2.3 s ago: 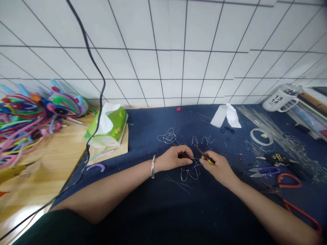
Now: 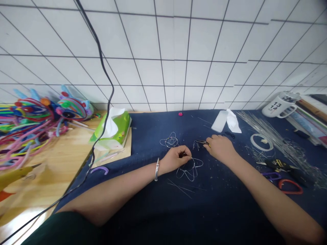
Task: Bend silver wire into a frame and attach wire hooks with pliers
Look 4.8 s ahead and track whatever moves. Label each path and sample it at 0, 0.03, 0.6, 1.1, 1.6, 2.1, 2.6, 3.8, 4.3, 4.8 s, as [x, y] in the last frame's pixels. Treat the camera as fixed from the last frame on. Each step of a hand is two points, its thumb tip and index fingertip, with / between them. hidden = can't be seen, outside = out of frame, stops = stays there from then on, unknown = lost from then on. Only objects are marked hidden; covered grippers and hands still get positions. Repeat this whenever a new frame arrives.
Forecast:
small pliers with yellow handles: [203, 142] [203, 142] [205, 143] [207, 146] [204, 144] [203, 143] [202, 144] [205, 158] stops
U-shaped silver wire hook: [196, 145] [196, 145] [196, 145] [197, 143] [196, 143] [195, 143] [195, 141] [194, 153] stops
right hand: [205, 145]/[209, 144] [206, 145]/[209, 144] [210, 145]/[212, 145] [210, 149]/[215, 149] [204, 145]/[210, 145] [204, 144]/[210, 145] [203, 146]/[208, 146] [207, 161]/[209, 167] stops

